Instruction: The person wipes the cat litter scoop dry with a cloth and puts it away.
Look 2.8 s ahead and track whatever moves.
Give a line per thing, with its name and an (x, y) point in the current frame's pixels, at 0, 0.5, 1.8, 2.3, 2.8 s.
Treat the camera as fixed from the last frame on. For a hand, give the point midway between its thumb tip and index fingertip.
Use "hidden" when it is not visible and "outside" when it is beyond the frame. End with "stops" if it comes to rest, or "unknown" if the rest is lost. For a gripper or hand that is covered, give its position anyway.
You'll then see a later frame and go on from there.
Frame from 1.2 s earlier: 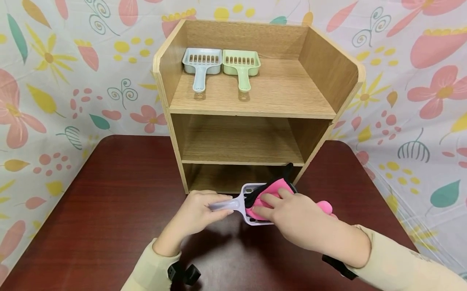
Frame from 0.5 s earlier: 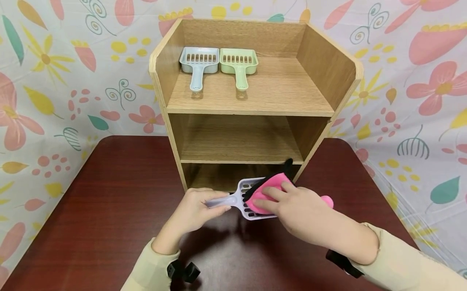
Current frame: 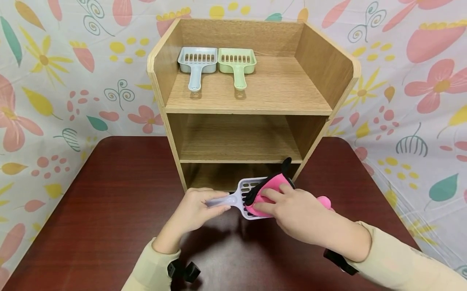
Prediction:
purple cat litter scoop: (244, 200) (245, 193) (253, 193) stops
pink cloth with black trim: (273, 189) (280, 185) hidden hidden (292, 210)
right hand: (274, 208) (285, 193) unknown

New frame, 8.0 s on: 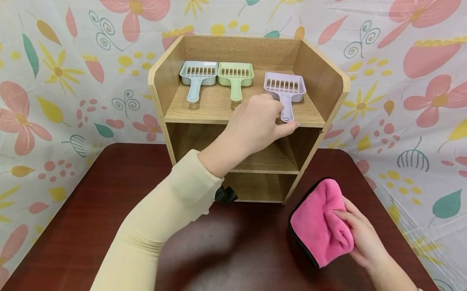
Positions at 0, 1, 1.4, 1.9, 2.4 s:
purple cat litter scoop: (285, 90) (276, 80) stops
pink cloth with black trim: hidden (325, 222) (302, 224) (298, 239) (296, 239)
left hand: (293, 125) (293, 109) (287, 116) (238, 161) (216, 180)

